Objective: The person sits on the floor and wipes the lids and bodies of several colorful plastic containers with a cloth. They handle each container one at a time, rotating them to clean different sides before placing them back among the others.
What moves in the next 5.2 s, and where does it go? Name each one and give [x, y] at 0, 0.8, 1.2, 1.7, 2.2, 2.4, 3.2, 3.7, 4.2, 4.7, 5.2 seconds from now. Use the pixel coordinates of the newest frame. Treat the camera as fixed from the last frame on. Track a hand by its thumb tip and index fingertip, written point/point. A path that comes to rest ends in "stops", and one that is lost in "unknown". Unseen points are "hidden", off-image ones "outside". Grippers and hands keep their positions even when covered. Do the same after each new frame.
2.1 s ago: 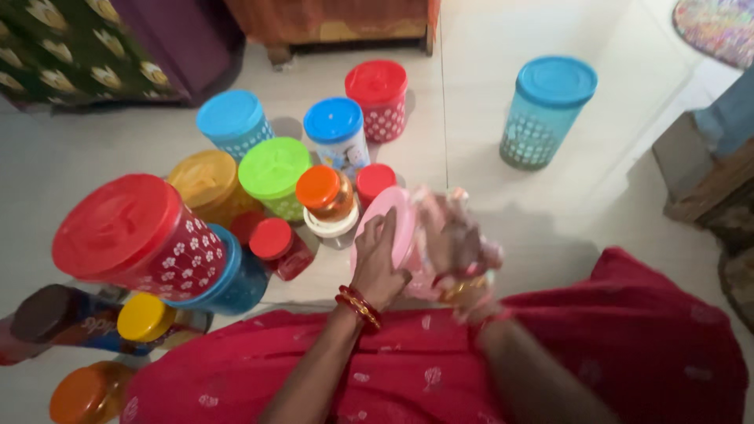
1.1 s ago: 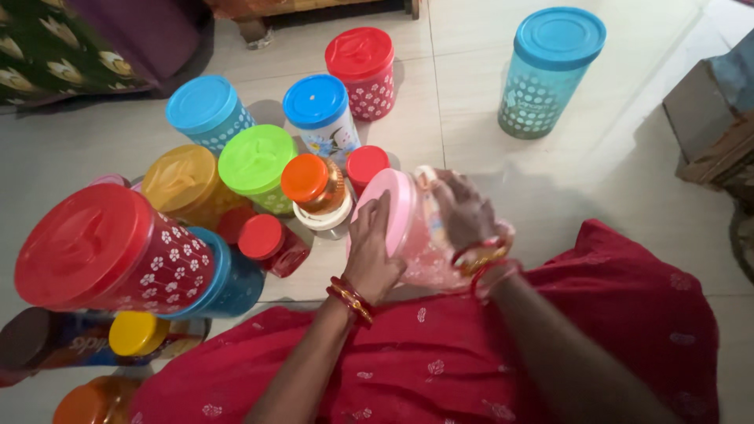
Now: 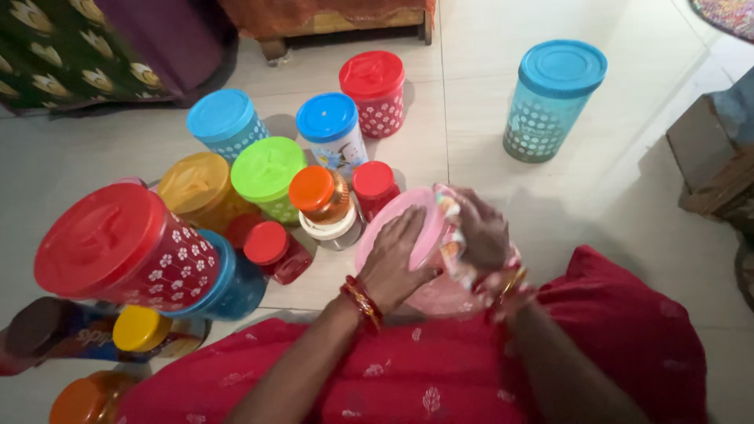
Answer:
pink lidded plastic container: [426, 254] [410, 244] [422, 245] [419, 255] [415, 230] [417, 234] [422, 251] [409, 242] [429, 247] [419, 253] [419, 254]
patterned wiping cloth: [462, 241] [462, 240] [461, 235] [473, 257] [475, 242] [469, 239] [484, 242] [460, 244] [486, 270] [476, 226] [454, 204]
left hand: [436, 276]/[419, 211] [423, 238]/[386, 198] [430, 242]/[397, 198] [433, 262]/[396, 215] [429, 233]/[377, 190] [435, 260]/[406, 204] [438, 282]/[403, 223] [437, 262]/[401, 213] [427, 301]/[449, 241] [389, 232]/[360, 205] [380, 232]/[373, 217]
right hand: [449, 214]/[441, 187] [438, 222]/[435, 193] [466, 211]/[469, 213] [460, 230]/[460, 236] [462, 222]/[468, 203] [451, 227]/[450, 207] [473, 214]/[470, 220] [446, 224]/[448, 213] [485, 224]/[483, 226] [455, 222]/[451, 204] [404, 201]/[402, 196]

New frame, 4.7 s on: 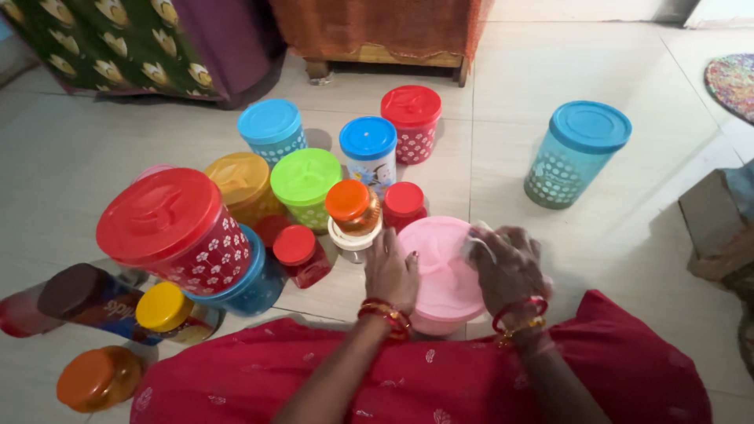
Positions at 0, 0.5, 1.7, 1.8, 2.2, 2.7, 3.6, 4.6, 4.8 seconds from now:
pink lidded plastic container: [441, 276] [446, 277] [454, 274] [454, 278] [457, 271] [451, 263] [482, 210] [512, 147] [514, 141]
patterned wiping cloth: [501, 257] [478, 234] [468, 265] [469, 266] [513, 262] [490, 232] [563, 212] [578, 137] [578, 130]
left hand: [415, 251]/[391, 223] [405, 251]/[399, 236] [400, 256]/[397, 236] [405, 256]/[398, 238] [408, 251]/[400, 233] [404, 241]/[394, 221] [466, 214]/[436, 203] [489, 137]/[469, 123] [443, 118]/[434, 96]
right hand: [481, 251]/[479, 233] [430, 226]/[428, 221] [435, 297]/[422, 290] [430, 294]/[420, 285] [485, 279]/[471, 273] [468, 221]/[464, 215] [494, 240]/[492, 200] [512, 158]/[520, 133] [510, 148]/[521, 132]

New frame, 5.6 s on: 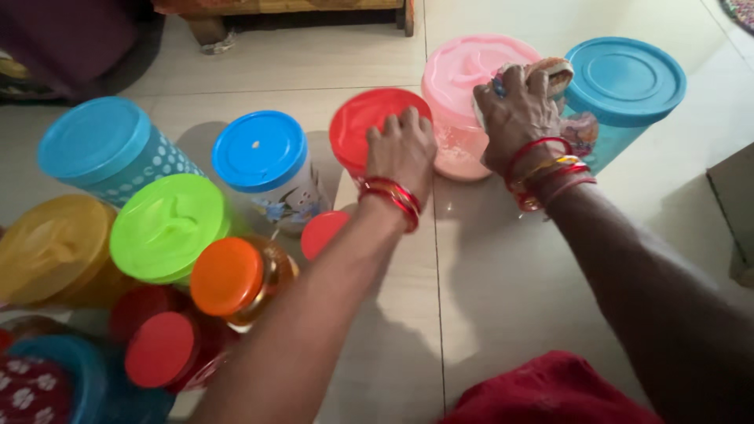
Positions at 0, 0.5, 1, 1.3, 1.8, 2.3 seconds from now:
patterned wiping cloth: [551, 106] [521, 257] [410, 342] [420, 353] [417, 350] outside
medium red floral container: [377, 144] [412, 270] [384, 315] [399, 317] [402, 319] [415, 311]
left hand: [414, 155]/[414, 126] [398, 353]/[415, 321] [339, 335]/[309, 302] [337, 307]/[338, 290] [335, 310]/[339, 293] [342, 309]/[342, 294]
right hand: [494, 148]/[479, 95] [500, 213]/[509, 186] [388, 324]/[373, 310] [407, 326]/[405, 313] [390, 330]/[374, 317] outside

